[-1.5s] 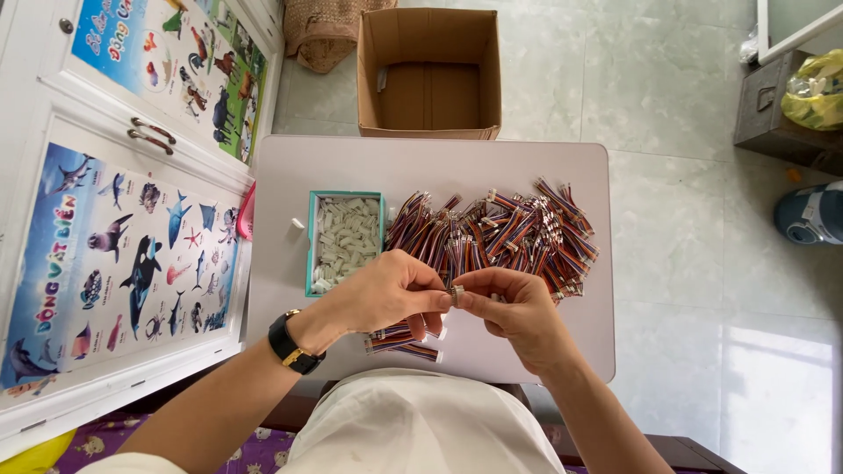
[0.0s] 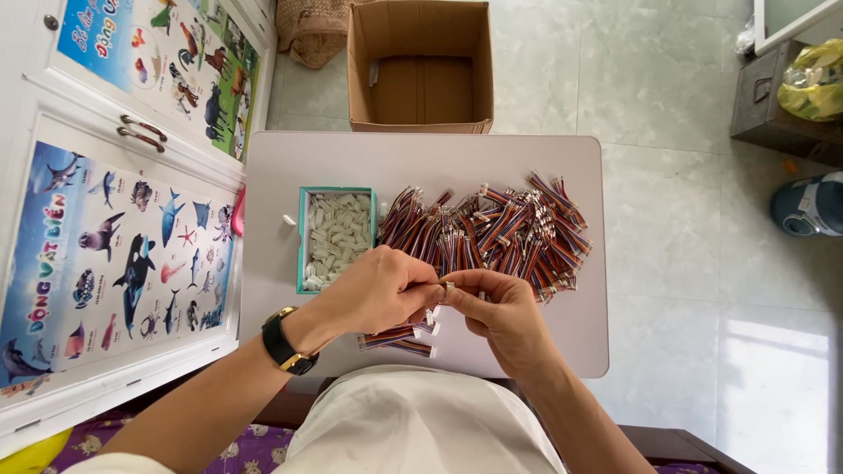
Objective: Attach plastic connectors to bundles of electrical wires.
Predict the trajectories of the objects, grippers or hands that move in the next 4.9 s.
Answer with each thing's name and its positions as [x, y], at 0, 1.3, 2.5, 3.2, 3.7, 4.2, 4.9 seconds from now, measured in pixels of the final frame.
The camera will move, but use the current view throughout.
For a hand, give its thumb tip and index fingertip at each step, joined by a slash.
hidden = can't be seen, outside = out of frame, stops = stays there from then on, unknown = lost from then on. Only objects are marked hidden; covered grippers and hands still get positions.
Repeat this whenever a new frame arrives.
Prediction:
multicolored wire bundle: [428, 286] [441, 275] [442, 278] [437, 291] [419, 327] [412, 309] hidden
white plastic connector: [448, 287] [464, 275] [460, 277] [455, 286] [438, 325] hidden hidden
left hand: [438, 295]/[425, 317] [440, 282]/[431, 291] [436, 290]/[429, 302] [444, 295]/[435, 305] [430, 331]/[421, 336] [401, 322]/[403, 324] [461, 298]/[476, 296]
right hand: [446, 294]/[445, 282] [468, 278]/[463, 264] [465, 277]/[458, 265] [456, 290]/[452, 281] [456, 316]/[455, 311] [461, 301]/[484, 294] [461, 324]/[454, 324]

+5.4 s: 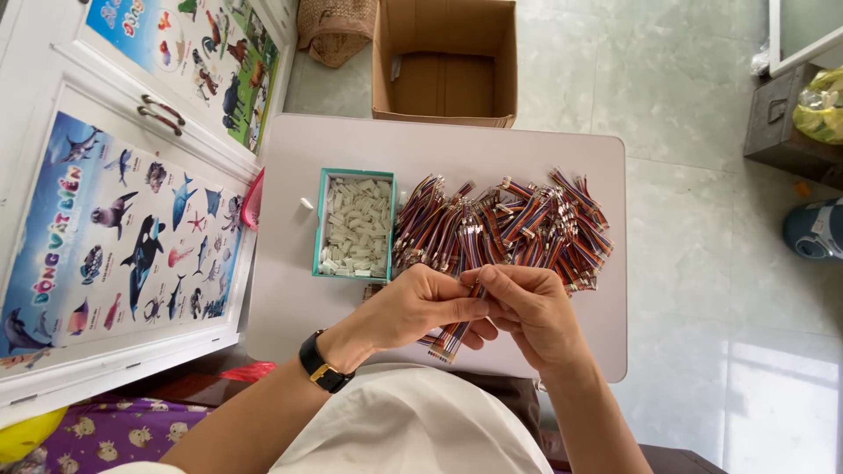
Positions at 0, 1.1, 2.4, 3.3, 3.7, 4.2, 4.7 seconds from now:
multicolored wire bundle: [456, 329] [439, 319] [440, 309] [441, 305] [430, 307] [444, 307] [444, 289]
white plastic connector: hidden hidden [484, 309] [486, 306] [483, 305] [480, 309] [478, 293]
left hand: [480, 308]/[493, 317] [468, 310]/[479, 312] [471, 316]/[469, 323] stops
right hand: [488, 271]/[470, 275] [484, 308]/[475, 312] [499, 313]/[485, 295] [498, 307]/[487, 294] [496, 310]/[483, 293] [490, 310]/[481, 297] [485, 303]/[479, 291]

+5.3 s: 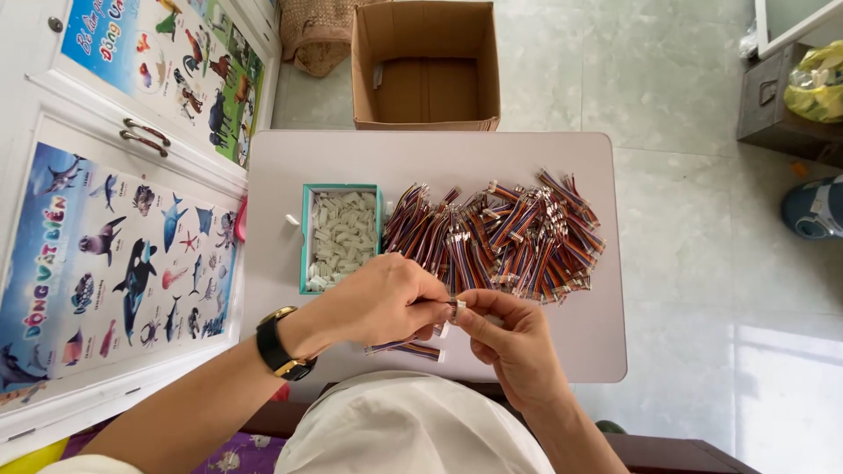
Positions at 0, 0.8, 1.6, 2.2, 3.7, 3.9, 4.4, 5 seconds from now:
multicolored wire bundle: [428, 303] [411, 306] hidden hidden hidden hidden hidden hidden
multicolored wire bundle: hidden hidden [491, 236] [451, 266] [428, 339] [432, 337] [415, 334] [422, 330]
white plastic connector: hidden hidden hidden hidden [452, 322] [453, 321] [470, 325] [467, 317]
left hand: [440, 315]/[425, 333] [416, 309]/[409, 312] [457, 282]/[473, 279] [455, 271]/[475, 264] [445, 346]/[455, 355] [448, 345]/[459, 346] [450, 332]/[452, 343] [452, 339]/[456, 337]
right hand: [462, 318]/[457, 307] [515, 250]/[513, 262] [507, 264]/[497, 274] [460, 305]/[444, 307] [466, 324]/[443, 312] [464, 332]/[449, 324] [481, 326]/[466, 309] [481, 318]/[473, 304]

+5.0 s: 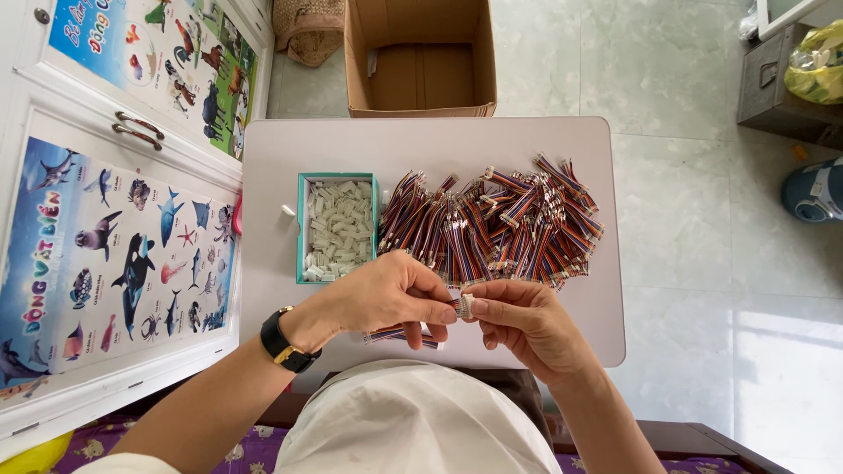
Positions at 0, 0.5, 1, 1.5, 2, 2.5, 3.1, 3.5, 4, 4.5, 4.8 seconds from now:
multicolored wire bundle: [421, 317] [430, 314] [434, 294] [427, 296] [425, 297] [414, 295] hidden hidden hidden hidden hidden
multicolored wire bundle: hidden hidden hidden hidden hidden hidden [499, 269] [462, 277] [440, 283] [443, 294] [447, 322]
left hand: [451, 325]/[455, 324] [451, 323]/[459, 321] [451, 308]/[446, 330] [441, 304]/[436, 322] [448, 298]/[436, 329] [425, 302]/[431, 288] [488, 298]/[503, 294] [458, 297]/[476, 285] [444, 266]/[459, 252] [454, 281]/[471, 274] [467, 304]/[480, 301]
right hand: [480, 306]/[472, 292] [474, 310]/[467, 296] [459, 301]/[461, 289] [453, 305]/[454, 295] [466, 294]/[460, 284] [537, 204]/[539, 211] [476, 310]/[467, 311] [461, 329]/[458, 334] [451, 332]/[442, 335] [483, 308]/[468, 299] [463, 277]/[450, 285]

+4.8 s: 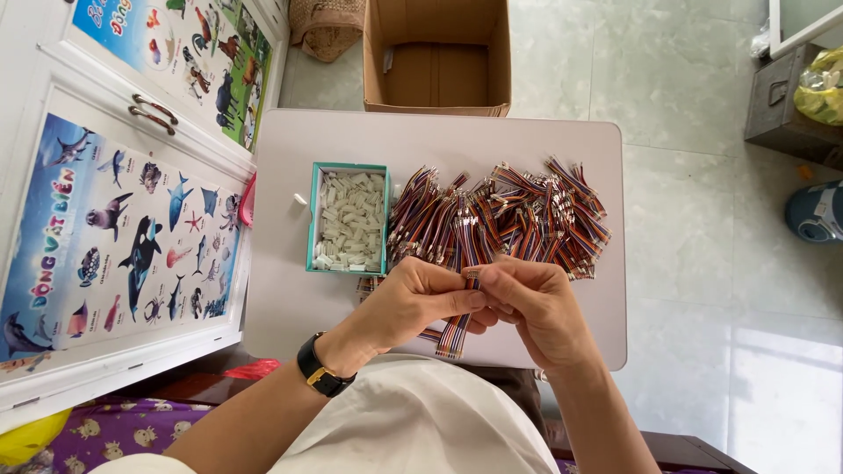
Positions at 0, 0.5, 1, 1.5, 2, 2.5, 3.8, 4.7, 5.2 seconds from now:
multicolored wire bundle: [458, 316] [437, 304] [442, 329] [427, 325] [443, 320] [450, 310] [447, 298] hidden hidden
multicolored wire bundle: hidden hidden hidden hidden hidden hidden hidden [486, 267] [466, 276]
white plastic connector: hidden hidden [466, 321] [478, 323] [477, 321] [473, 315] [470, 302] hidden hidden
left hand: [480, 300]/[492, 298] [457, 288]/[470, 294] [455, 337]/[469, 337] [458, 327]/[460, 335] [464, 334]/[464, 338] [463, 321]/[459, 332] [457, 309]/[449, 329] [494, 290]/[504, 284] [467, 257]/[485, 254]
right hand: [477, 273]/[463, 279] [494, 285]/[479, 262] [481, 327]/[465, 310] [491, 325]/[476, 312] [490, 322]/[477, 308] [478, 322]/[473, 310] [467, 307]/[467, 297] [490, 308]/[486, 312] [474, 316]/[465, 312]

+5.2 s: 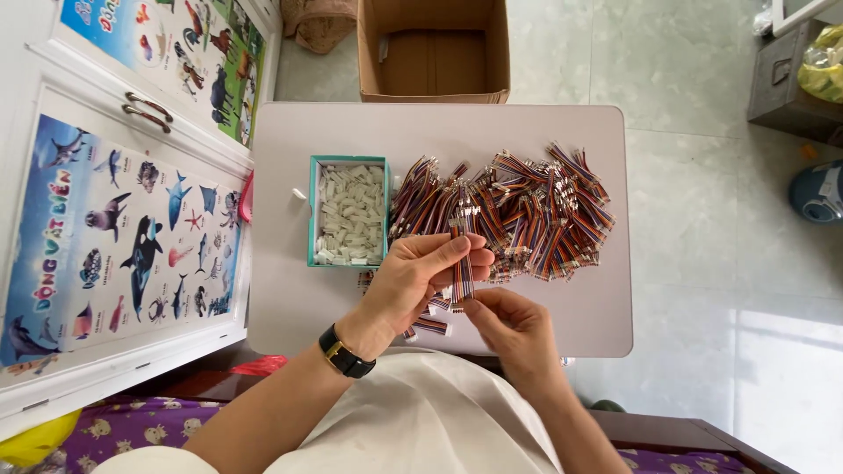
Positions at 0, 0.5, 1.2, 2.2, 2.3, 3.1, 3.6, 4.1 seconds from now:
multicolored wire bundle: [461, 266] [458, 312] [451, 304] [431, 330] [430, 326] [439, 316] [447, 303] [445, 297]
white plastic connector: hidden hidden hidden [484, 317] [482, 318] [475, 316] [471, 308] [470, 299]
left hand: [461, 246]/[479, 243] [478, 288]/[494, 295] [477, 283]/[482, 287] [463, 332]/[468, 337] [465, 326]/[467, 333] [462, 322]/[462, 325] [459, 316]/[456, 327] [456, 302]/[456, 323]
right hand: [471, 306]/[462, 302] [489, 261]/[474, 267] [484, 262]/[472, 261] [500, 314]/[484, 304] [499, 314]/[482, 304] [486, 318]/[478, 304] [477, 308]/[475, 298] [475, 301]/[474, 291]

